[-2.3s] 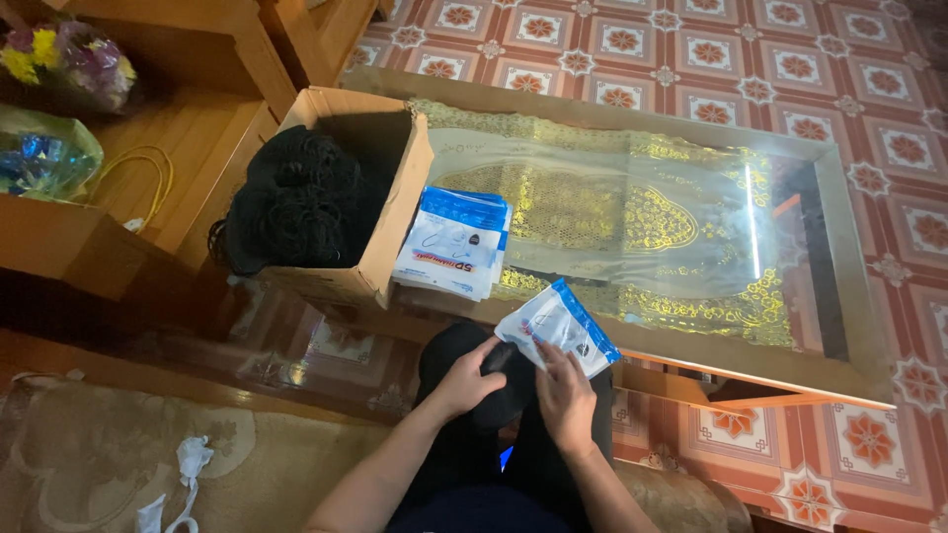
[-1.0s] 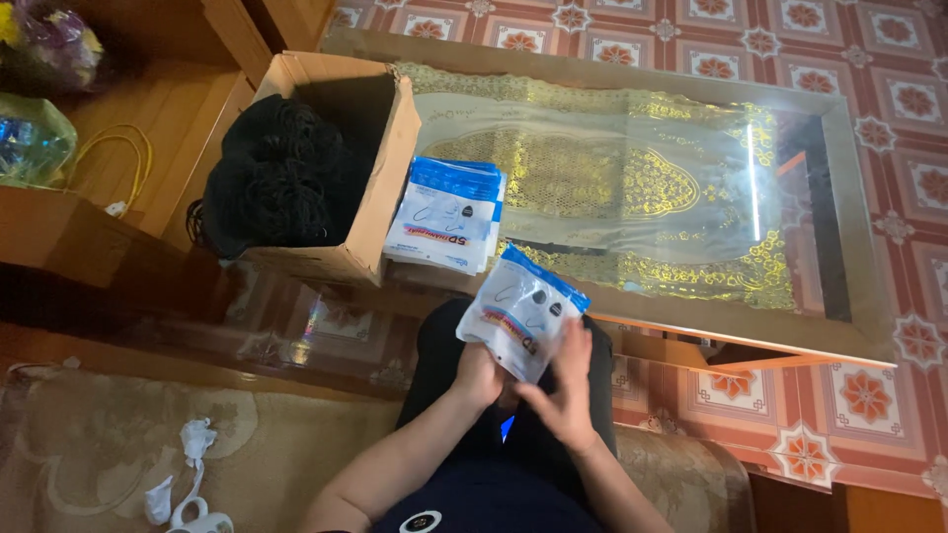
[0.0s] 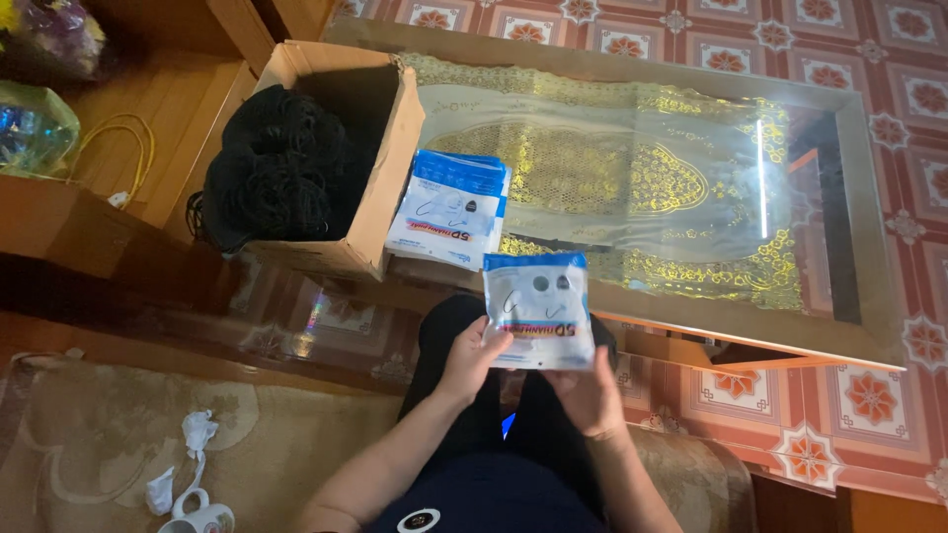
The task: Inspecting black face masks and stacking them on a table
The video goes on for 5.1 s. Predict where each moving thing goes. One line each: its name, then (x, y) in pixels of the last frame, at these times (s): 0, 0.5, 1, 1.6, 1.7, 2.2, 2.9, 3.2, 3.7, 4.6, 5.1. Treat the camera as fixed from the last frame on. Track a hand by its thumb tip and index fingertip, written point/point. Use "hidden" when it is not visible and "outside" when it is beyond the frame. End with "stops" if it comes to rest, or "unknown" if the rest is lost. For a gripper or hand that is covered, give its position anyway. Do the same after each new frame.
blue and white mask pouch: (538, 311) (534, 359) (707, 274) (820, 274) stops
thick stack of black masks: hidden hidden hidden hidden hidden hidden (263, 188) (266, 187) (266, 185) (306, 207) (529, 294)
left hand: (517, 338)/(513, 328) (496, 320)/(490, 308) (486, 320)/(488, 326) (488, 319)/(486, 325) (489, 316)/(484, 328) (371, 278)/(376, 262) (215, 189)/(204, 187) (235, 204)/(208, 182) (241, 208)/(207, 191) (295, 211)/(273, 187) (524, 298)/(523, 269)
right hand: (599, 334)/(565, 340) (560, 366)/(554, 370) (725, 280)/(726, 277) (841, 322)/(843, 335) (791, 315)/(799, 315) (536, 313)/(531, 305) (537, 314)/(531, 306) (535, 313)/(531, 307) (537, 309)/(530, 304) (542, 304)/(536, 295) (540, 308)/(539, 282)

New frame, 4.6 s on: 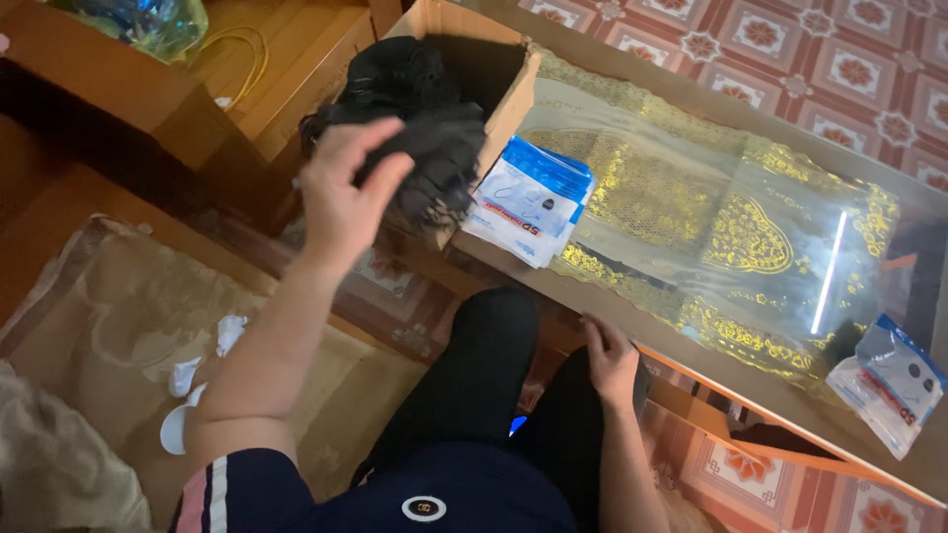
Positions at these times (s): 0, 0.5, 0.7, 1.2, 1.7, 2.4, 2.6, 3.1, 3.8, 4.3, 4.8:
thick stack of black masks: (422, 155) (588, 307) (585, 309) (640, 306) (631, 297) (628, 295) (629, 296) (646, 299) (665, 311) (637, 304) (640, 305)
black face mask: hidden hidden hidden hidden hidden hidden hidden (614, 281) (610, 276) (613, 260) (613, 260)
left hand: (410, 156)/(401, 127) (589, 307)/(597, 280) (576, 312)/(572, 290) (611, 308)/(636, 305) (593, 296)/(622, 282) (610, 297)/(599, 261) (610, 296)/(600, 266) (583, 276)/(579, 269) (586, 274)/(586, 258) (609, 289)/(605, 259) (591, 284)/(590, 277)
right hand: (592, 322)/(588, 311) (589, 325)/(595, 299) (592, 328)/(600, 307) (696, 306)/(632, 288) (655, 300)/(636, 290) (659, 297)/(628, 290) (657, 296)/(628, 289) (660, 305)/(646, 299) (687, 324)/(677, 309) (650, 311)/(642, 298) (649, 312)/(649, 302)

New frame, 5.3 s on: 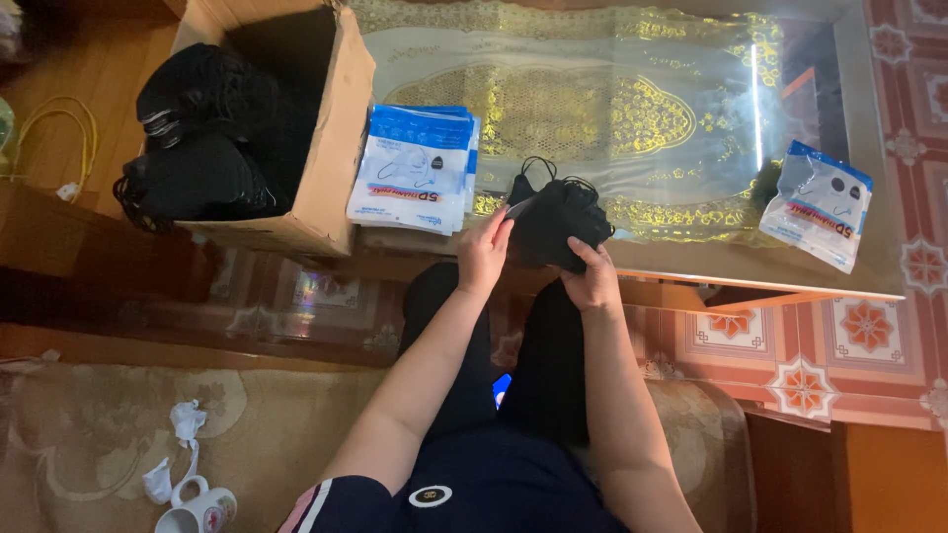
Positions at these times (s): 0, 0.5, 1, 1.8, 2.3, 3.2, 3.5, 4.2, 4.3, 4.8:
thick stack of black masks: (566, 225) (624, 219) (568, 223) (624, 220) (590, 223) (560, 228) stops
black face mask: (544, 221) (532, 209) (522, 198) hidden hidden hidden hidden hidden hidden hidden
black face mask: hidden hidden hidden (534, 201) (527, 213) (511, 201) stops
left hand: (512, 221)/(506, 207) (500, 215)/(494, 205) (508, 213)/(501, 199) (501, 209)/(496, 206) (502, 218)/(497, 208) (529, 228)/(519, 206) (530, 231)/(518, 211) (529, 228)/(517, 204) (528, 227)/(516, 205) (516, 225)/(509, 215)
right hand: (570, 237)/(577, 226) (626, 235)/(631, 233) (582, 241)/(590, 232) (622, 232)/(624, 228) (610, 232)/(601, 221) (574, 236)/(567, 223) (570, 236)/(564, 222) (572, 233)/(565, 221) (573, 234)/(567, 221) (584, 235)/(585, 227)

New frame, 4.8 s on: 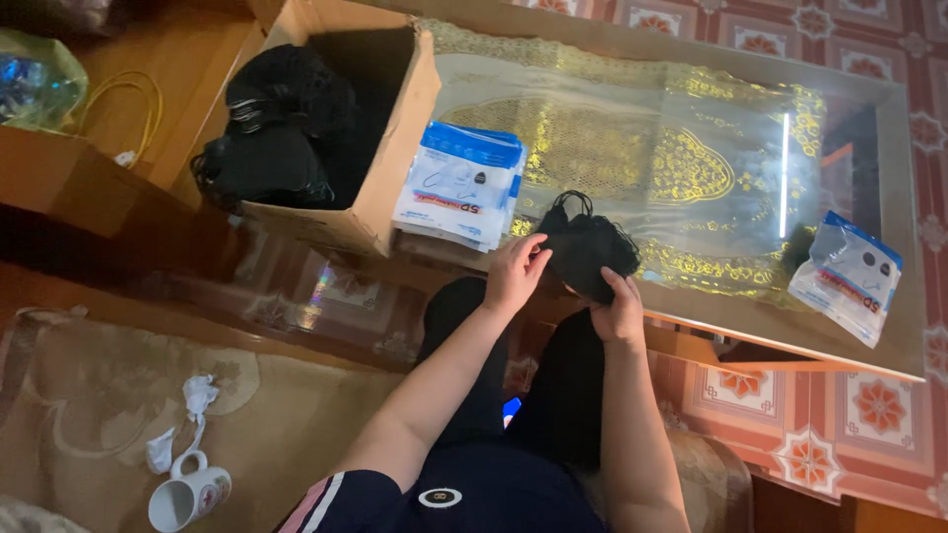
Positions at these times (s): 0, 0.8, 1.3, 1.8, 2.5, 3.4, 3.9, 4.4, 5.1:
thick stack of black masks: (591, 258) (603, 256) (614, 255) (616, 258) (599, 256) (594, 257) (596, 257) (616, 254) (628, 256)
open cardboard box: (327, 121) (320, 121) (307, 114) stops
black face mask: hidden hidden hidden hidden hidden hidden hidden (580, 248) (558, 244)
left hand: (550, 249)/(545, 239) (358, 182)/(342, 171) (383, 176)/(356, 151) (513, 223)/(516, 218) (570, 250)/(559, 221) (567, 258)/(556, 244) (566, 255)/(562, 230) (550, 242)/(547, 235) (538, 245)/(534, 229)
right hand: (611, 270)/(613, 262) (613, 265)/(615, 255) (631, 269)/(628, 257) (641, 271)/(633, 255) (616, 266)/(609, 256) (608, 267)/(604, 255) (607, 266)/(605, 255) (623, 266)/(625, 252) (647, 267)/(641, 258)

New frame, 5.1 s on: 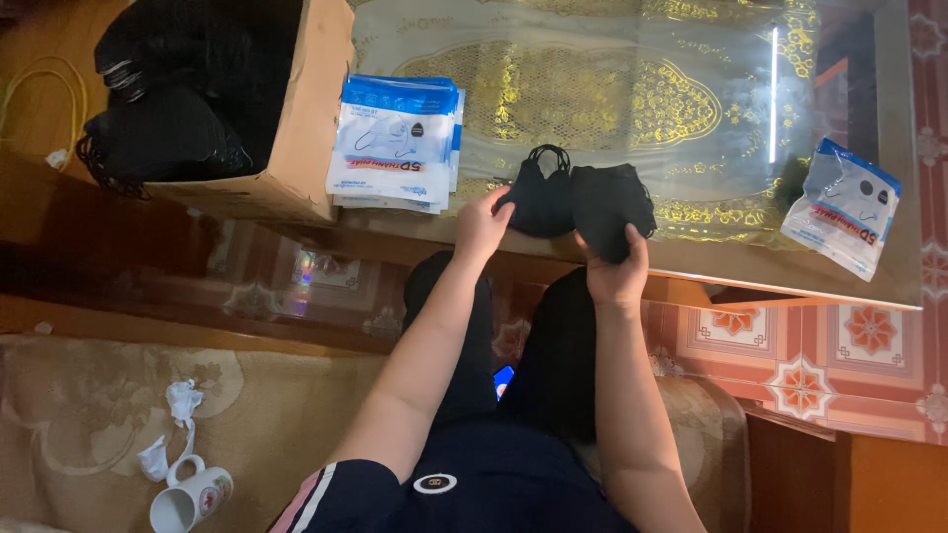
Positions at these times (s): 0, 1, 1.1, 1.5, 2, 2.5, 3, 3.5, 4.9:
thick stack of black masks: (610, 210) (573, 213) (575, 215) (579, 213) (603, 205) (621, 204) (591, 208) (555, 209) (613, 200)
black face mask: (536, 203) (529, 177) (529, 177) (529, 177) (529, 177) hidden hidden hidden hidden
black face mask: hidden hidden hidden (561, 218) (565, 216) (541, 199) (532, 202) hidden hidden
left hand: (515, 205)/(510, 188) (546, 219)/(533, 187) (547, 219)/(534, 188) (540, 213)/(528, 206) (525, 211)/(523, 200) (509, 205)/(508, 193) (527, 224)/(521, 180) (517, 234)/(507, 174) (489, 200)/(487, 189)
right hand: (631, 220)/(624, 211) (591, 223)/(592, 217) (595, 225)/(596, 219) (588, 220)/(591, 217) (615, 221)/(616, 216) (637, 220)/(636, 218) (606, 219)/(610, 211) (570, 216)/(575, 210) (623, 213)/(630, 206)

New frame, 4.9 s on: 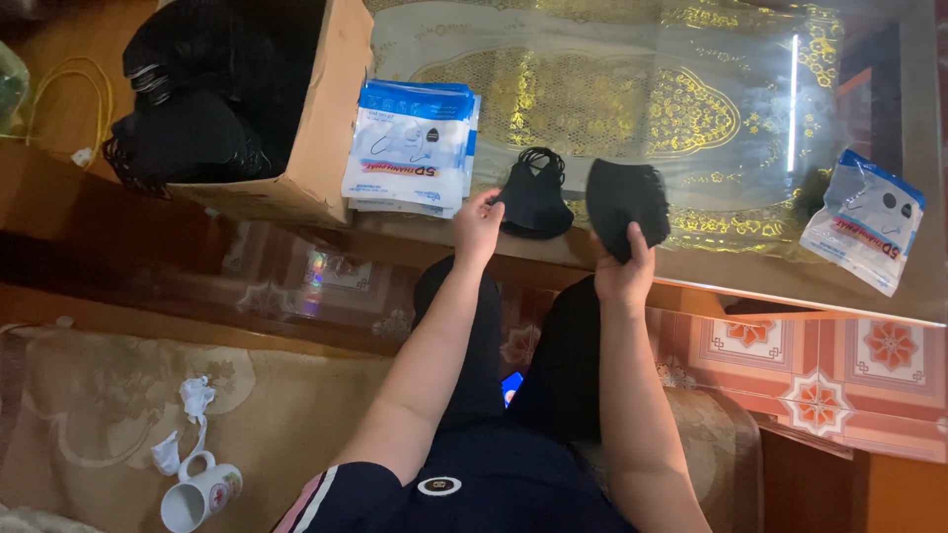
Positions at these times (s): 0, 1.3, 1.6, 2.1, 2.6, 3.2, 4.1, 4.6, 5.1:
thick stack of black masks: (625, 206) (602, 226) (620, 231) (591, 228) (575, 216) (624, 205) (570, 219) (584, 220) (624, 209)
black face mask: (533, 198) (522, 181) hidden hidden hidden hidden hidden hidden hidden
black face mask: hidden (547, 221) (531, 190) (528, 190) (528, 190) hidden hidden hidden hidden
black face mask: hidden hidden hidden hidden hidden hidden hidden (564, 213) (539, 176)
left hand: (500, 203)/(498, 193) (506, 216)/(508, 209) (498, 200)/(497, 191) (504, 204)/(498, 189) (538, 206)/(532, 189) (505, 181)/(506, 178) (530, 195)/(522, 181) (535, 206)/(530, 200) (502, 192)/(499, 184)
right hand: (636, 219)/(642, 212) (605, 239)/(609, 230) (635, 247)/(632, 238) (613, 239)/(605, 225) (594, 226)/(598, 218) (640, 217)/(642, 208) (599, 221)/(586, 211) (598, 221)/(591, 217) (646, 222)/(644, 214)

